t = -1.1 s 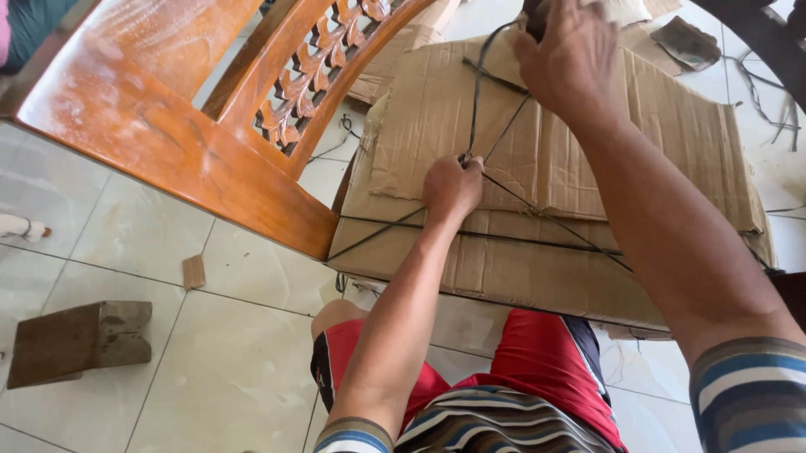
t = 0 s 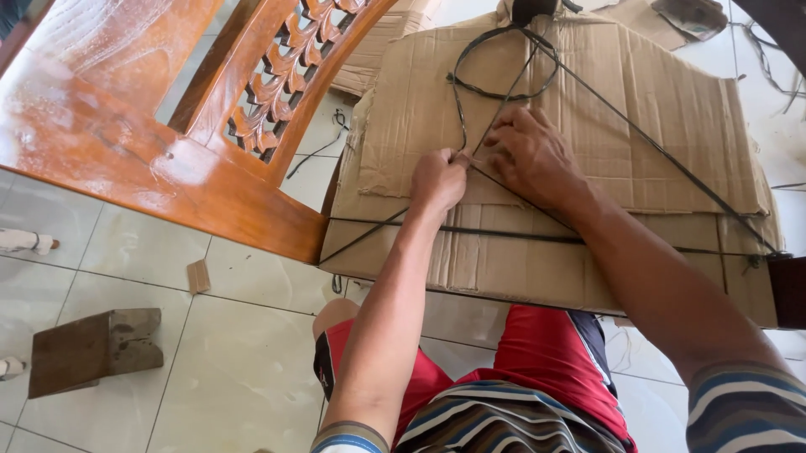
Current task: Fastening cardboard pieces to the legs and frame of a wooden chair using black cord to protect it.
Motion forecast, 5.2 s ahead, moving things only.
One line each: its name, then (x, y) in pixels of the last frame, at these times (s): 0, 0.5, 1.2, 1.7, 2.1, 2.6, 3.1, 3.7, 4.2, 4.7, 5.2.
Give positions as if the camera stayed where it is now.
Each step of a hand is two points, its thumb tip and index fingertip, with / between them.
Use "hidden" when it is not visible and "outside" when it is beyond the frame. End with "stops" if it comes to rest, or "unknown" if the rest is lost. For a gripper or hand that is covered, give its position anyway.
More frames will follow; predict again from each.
black cord: (463, 126) (465, 124) (478, 126) (477, 126) (486, 121) (503, 126) (489, 119) (486, 119) (489, 121) (487, 123) (485, 138)
left hand: (468, 155)/(467, 169) (468, 153)/(471, 163) (467, 154)/(469, 166) (468, 151)/(469, 157) (464, 148)/(453, 146) (474, 150)/(481, 160) (472, 145)/(475, 154) (470, 149)/(471, 151) (464, 156)/(465, 143) (460, 166)/(463, 139) (465, 156)/(465, 152)
right hand: (491, 158)/(492, 140) (489, 160)/(474, 138) (477, 164)/(492, 170) (492, 129)/(487, 118) (506, 154)/(485, 151) (565, 111)/(566, 98) (505, 157)/(497, 157) (493, 155)/(482, 148) (479, 161)/(481, 155) (478, 157)/(484, 160) (486, 133)/(485, 125)

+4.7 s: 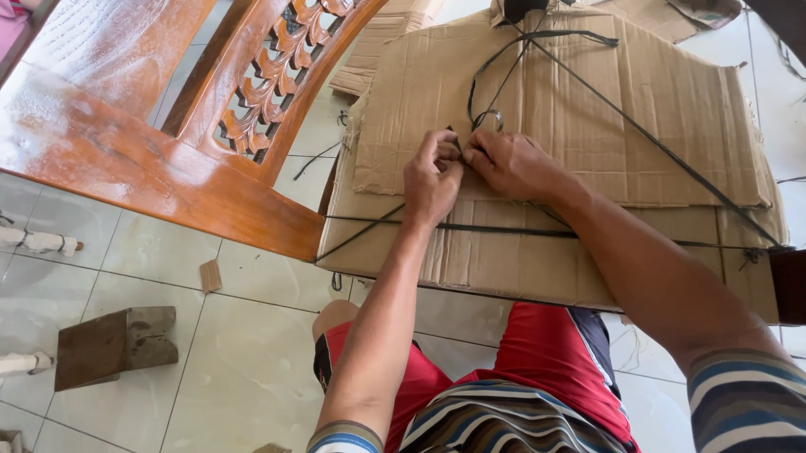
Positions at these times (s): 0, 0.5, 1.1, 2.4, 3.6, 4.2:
black cord: (477, 121) (476, 136) (496, 152) (444, 132) (459, 134) (457, 137)
left hand: (452, 164)/(454, 138) (457, 154)/(457, 150) (455, 156)/(454, 155) (461, 149)/(445, 153) (460, 156)/(469, 158) (456, 157)/(465, 159)
right hand: (468, 155)/(476, 158) (474, 130)/(475, 122) (533, 144)/(531, 144) (534, 87)/(506, 65) (485, 153)/(472, 149) (483, 160)/(471, 164)

